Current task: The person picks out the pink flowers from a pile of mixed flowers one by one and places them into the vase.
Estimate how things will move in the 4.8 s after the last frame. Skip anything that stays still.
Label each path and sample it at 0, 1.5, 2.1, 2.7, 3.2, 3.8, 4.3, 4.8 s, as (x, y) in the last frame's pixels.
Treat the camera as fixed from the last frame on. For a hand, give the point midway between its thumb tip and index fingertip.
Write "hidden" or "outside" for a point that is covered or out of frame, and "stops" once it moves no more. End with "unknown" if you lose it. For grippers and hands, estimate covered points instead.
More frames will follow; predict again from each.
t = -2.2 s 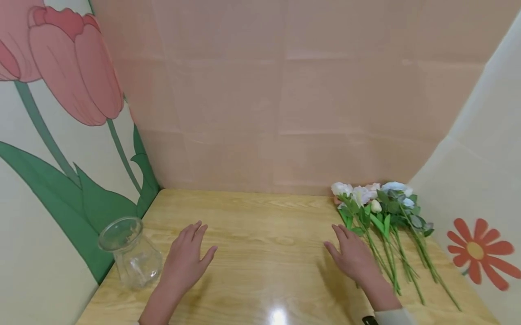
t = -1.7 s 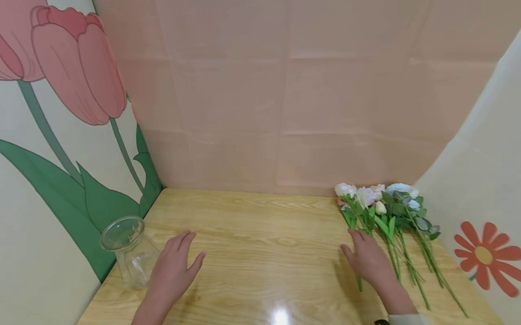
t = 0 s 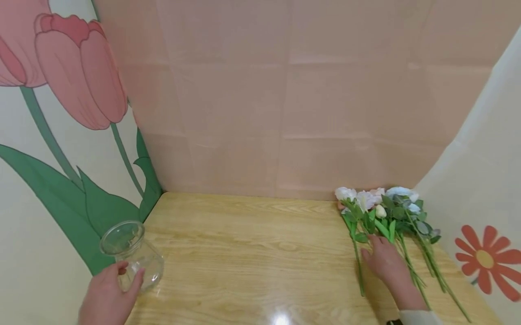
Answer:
clear glass vase: (133, 256) (133, 257) (134, 257) (134, 257) (138, 258) (150, 257) (156, 258) (162, 258)
white rose with leafy stem: (366, 228) (366, 228) (367, 229) (368, 228) (367, 228) (369, 222) stops
left hand: (148, 267) (139, 252) (143, 244) (146, 243) (151, 243) (165, 243) (172, 244) (178, 243)
right hand: (379, 242) (386, 242) (386, 241) (386, 242) (391, 244) (389, 236) (387, 232) (385, 231)

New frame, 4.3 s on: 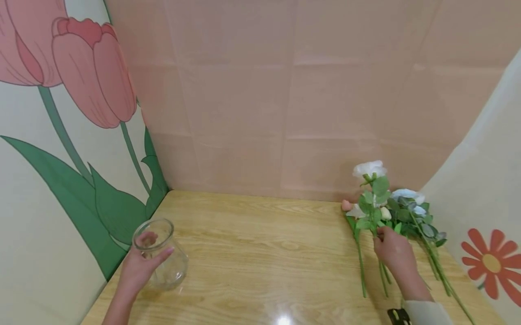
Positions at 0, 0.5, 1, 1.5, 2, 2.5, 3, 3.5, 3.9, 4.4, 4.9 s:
clear glass vase: (161, 254) (167, 253) (172, 253) (176, 254) (179, 254) (183, 255) (189, 254) (191, 255) (193, 255) (196, 255) (200, 255)
white rose with leafy stem: (374, 220) (375, 220) (367, 220) (359, 222) (354, 222) (349, 223) (343, 224) (338, 225) (334, 225) (328, 228) (323, 229)
right hand: (391, 233) (389, 233) (383, 232) (376, 231) (370, 233) (364, 233) (358, 235) (354, 237) (350, 237) (344, 239) (340, 241)

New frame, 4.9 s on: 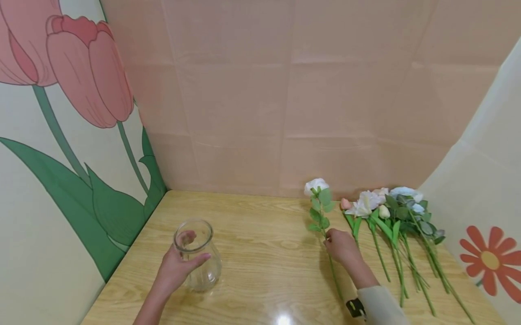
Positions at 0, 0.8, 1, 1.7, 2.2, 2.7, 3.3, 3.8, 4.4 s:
clear glass vase: (199, 255) (204, 256) (205, 256) (214, 257) (214, 257) (215, 257) stops
white rose with leafy stem: (322, 227) (318, 228) (318, 230) (317, 231) (314, 231) stops
left hand: (216, 243) (222, 245) (223, 245) (231, 245) (232, 245) unknown
right hand: (339, 240) (336, 241) (335, 242) (333, 244) (330, 242) (329, 242) (336, 239) (350, 239) (374, 238)

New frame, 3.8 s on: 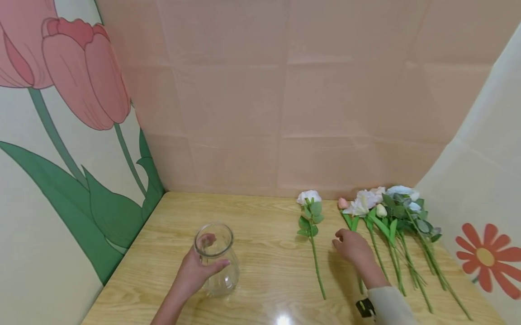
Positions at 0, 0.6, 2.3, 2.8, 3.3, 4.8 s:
clear glass vase: (217, 260) (218, 260) (220, 261) (223, 262) (224, 262) (228, 263)
cream tulip: (392, 241) (392, 241) (392, 241) (393, 242) hidden (366, 226)
left hand: (235, 247) (235, 247) (238, 249) (241, 250) (242, 251) (245, 251)
right hand: (348, 238) (372, 237) (409, 261) (412, 265) unknown

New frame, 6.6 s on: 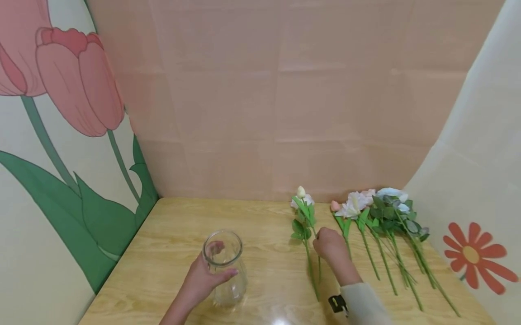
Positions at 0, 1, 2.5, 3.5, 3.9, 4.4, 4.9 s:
cream tulip: (313, 227) (296, 228) (293, 233) stops
right hand: (334, 245) (315, 242) (323, 242) (356, 240) (377, 243) (391, 246) (396, 248)

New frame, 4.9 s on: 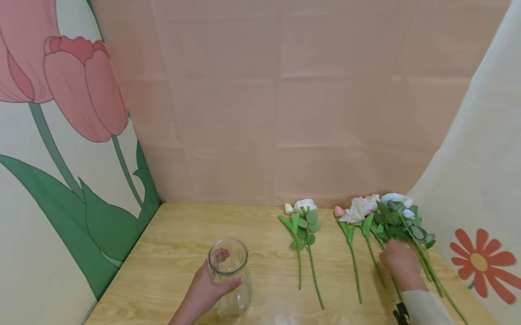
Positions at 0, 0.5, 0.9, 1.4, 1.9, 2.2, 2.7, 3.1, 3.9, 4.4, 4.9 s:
pale pink ruffled flower: (358, 210) (358, 210) (358, 210) (358, 209) (358, 205) (356, 200) (336, 190) (319, 189) (301, 190) (293, 192) (291, 198)
left hand: (248, 265) (249, 266) (250, 267) (251, 266) (251, 266) (251, 266) (253, 267) (255, 268) stops
right hand: (401, 255) (404, 256) (407, 259) (406, 257) (403, 254) (400, 250) (376, 242) (354, 236) (331, 237) (326, 240) (320, 243)

